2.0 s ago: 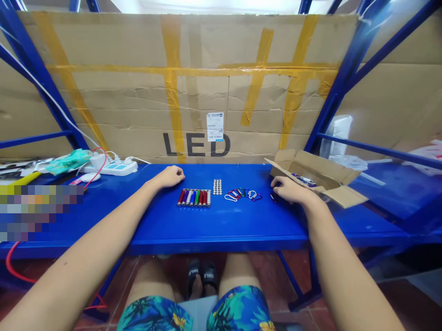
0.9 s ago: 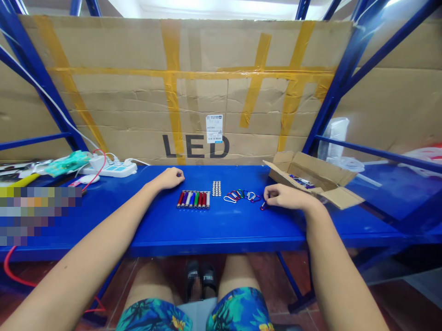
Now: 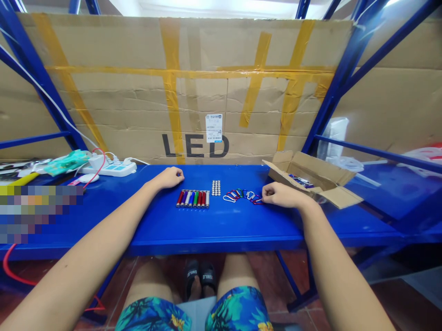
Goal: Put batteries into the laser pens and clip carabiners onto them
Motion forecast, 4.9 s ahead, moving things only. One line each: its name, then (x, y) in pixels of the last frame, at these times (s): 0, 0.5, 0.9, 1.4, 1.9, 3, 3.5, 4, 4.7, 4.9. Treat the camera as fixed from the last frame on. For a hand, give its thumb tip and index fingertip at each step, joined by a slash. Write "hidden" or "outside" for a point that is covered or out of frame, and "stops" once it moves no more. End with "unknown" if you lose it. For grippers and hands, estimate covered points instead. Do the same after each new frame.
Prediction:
silver laser pen: (207, 199) (207, 199) (207, 199) (207, 199) (207, 199) (208, 199) (218, 210) (236, 179) (236, 174) (236, 174)
left hand: (183, 178)/(182, 181) (183, 178)/(182, 181) (185, 180)/(179, 185) (187, 180)/(180, 184) (186, 180)/(182, 182) (206, 188)/(209, 190) (201, 173)/(201, 175) (212, 186)/(212, 189) (217, 193)/(218, 198) (216, 195)/(219, 199)
right hand: (265, 201)/(267, 202) (259, 180)/(256, 183) (260, 180)/(257, 182) (259, 181)/(257, 183) (259, 181)/(257, 183) (212, 198)/(209, 202) (214, 206)/(220, 205) (234, 180)/(232, 174) (236, 175)/(232, 170) (235, 175)/(232, 171)

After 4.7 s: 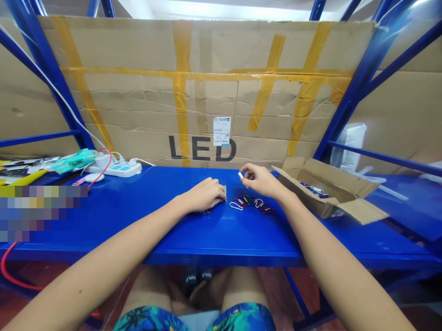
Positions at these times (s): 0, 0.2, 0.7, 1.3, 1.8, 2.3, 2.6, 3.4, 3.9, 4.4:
silver laser pen: (243, 179) (243, 179) (242, 179) (238, 180) (231, 188) stops
silver button battery: hidden hidden hidden (222, 200) (227, 182) (228, 182) hidden hidden hidden hidden
silver button battery: (222, 202) (222, 202) (222, 202) (222, 202) (222, 202) (222, 202) (222, 202) (222, 199) (229, 183) hidden
left hand: (223, 199)/(224, 204) (222, 201)/(225, 206) (220, 199)/(223, 204) (219, 207)/(217, 208) (225, 181)/(226, 182) (226, 187)/(230, 187) (222, 186)/(225, 188) (221, 199)/(221, 201) (225, 185)/(229, 186) (226, 203)/(224, 207)
right hand: (244, 180)/(240, 175) (243, 181)/(239, 176) (243, 181)/(239, 177) (238, 182)/(238, 183) (230, 189)/(229, 190) (231, 190)/(229, 190) (235, 188)/(230, 188) (236, 189)/(231, 189) (233, 192)/(230, 190) (238, 189)/(233, 189)

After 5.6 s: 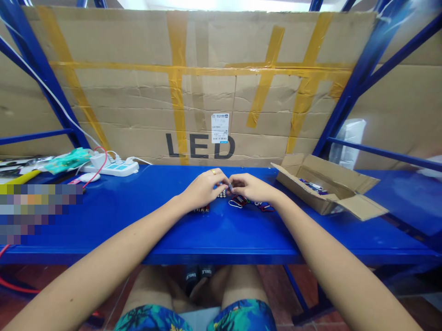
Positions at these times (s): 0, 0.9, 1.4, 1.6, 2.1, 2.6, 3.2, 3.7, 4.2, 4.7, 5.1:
silver laser pen: (232, 188) (230, 180) (229, 180) (231, 180) (229, 180) (229, 181) (229, 181) (232, 181) (232, 183) (241, 168) (243, 170)
silver pen end cap: hidden (214, 175) (223, 178) (224, 178) (223, 178) (224, 179) (225, 179) (226, 179) (226, 181) (237, 166) (238, 168)
left hand: (226, 184)/(229, 187) (216, 177)/(217, 178) (225, 180)/(224, 181) (225, 179)/(224, 179) (226, 179)/(225, 180) (226, 180)/(226, 181) (226, 179)/(225, 182) (225, 179)/(226, 182) (224, 180)/(224, 184) (229, 184)/(229, 181) (232, 210)/(232, 211)
right hand: (234, 191)/(230, 191) (232, 184)/(226, 183) (229, 186)/(225, 183) (229, 184)/(231, 180) (227, 181)/(228, 181) (228, 179)/(229, 186) (227, 181)/(229, 184) (226, 185)/(230, 180) (225, 184)/(230, 186) (238, 169)/(238, 171) (239, 169)/(240, 173)

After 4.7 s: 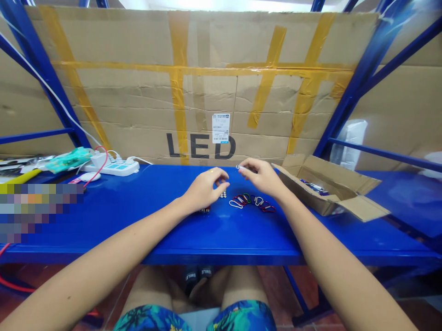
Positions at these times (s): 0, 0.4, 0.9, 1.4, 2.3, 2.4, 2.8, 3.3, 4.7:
silver laser pen: (242, 168) (243, 170) (241, 171) (241, 171) (240, 172) (240, 171) (240, 170) (234, 179) (231, 176)
silver carabiner: (236, 204) (237, 208) (237, 219) (233, 216) (239, 216) (239, 213) (237, 205) (224, 174) (224, 172)
silver pen end cap: (238, 166) (239, 168) (237, 169) (237, 169) (236, 171) (236, 170) (236, 169) (230, 177) (227, 173)
left hand: (229, 184)/(230, 182) (232, 211)/(233, 212) (240, 224)/(230, 221) (240, 222)/(239, 225) (235, 219)/(239, 216) (237, 217)/(238, 216) (232, 207)/(234, 211) (224, 177)/(228, 177) (223, 175)/(227, 172)
right hand: (238, 170)/(239, 171) (240, 170)/(241, 173) (238, 171)/(239, 174) (238, 172)/(239, 175) (237, 173)/(238, 177) (238, 172)/(238, 177) (238, 171)/(237, 175) (230, 178)/(231, 184) (227, 174)/(225, 182)

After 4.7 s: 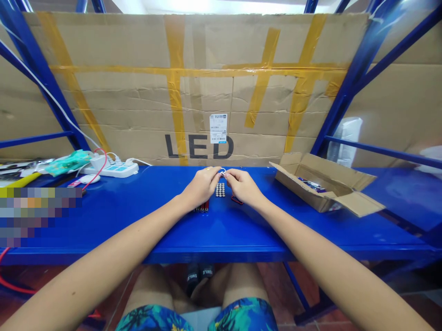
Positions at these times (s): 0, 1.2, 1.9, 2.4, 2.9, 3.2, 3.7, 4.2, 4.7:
silver laser pen: (229, 175) (237, 165) (227, 181) (225, 188) stops
silver carabiner: (222, 171) (228, 179) (241, 200) (245, 205) stops
left hand: (221, 174)/(225, 172) (233, 189)/(230, 178) (196, 149)/(219, 153) (197, 149)/(221, 152) (190, 147)/(222, 157) (192, 147)/(221, 156) (192, 148)/(220, 158) stops
right hand: (225, 173)/(223, 181) (234, 165)/(235, 161) (224, 187)/(222, 187) (224, 194)/(214, 189) stops

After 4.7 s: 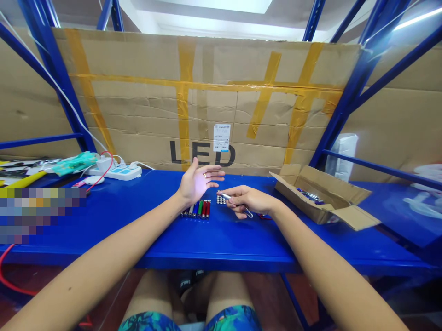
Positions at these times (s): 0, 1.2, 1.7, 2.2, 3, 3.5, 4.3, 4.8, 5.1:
silver laser pen: (227, 197) (227, 195) (228, 194) (242, 182) (243, 184) (242, 184) (218, 186) (223, 189) (222, 189)
left hand: (196, 155)/(222, 168) (196, 156)/(221, 168) (197, 155)/(221, 169) (220, 180)/(220, 182) (225, 190)/(225, 190) (217, 186)/(216, 188) (216, 184)/(217, 185) (218, 188)/(218, 189) (218, 189)/(219, 190)
right hand: (227, 203)/(217, 198) (227, 200)/(216, 194) (228, 199)/(216, 192) (241, 185)/(238, 185) (243, 187)/(238, 188) (243, 188)/(236, 187) (222, 187)/(217, 182) (233, 189)/(227, 189) (229, 190)/(225, 189)

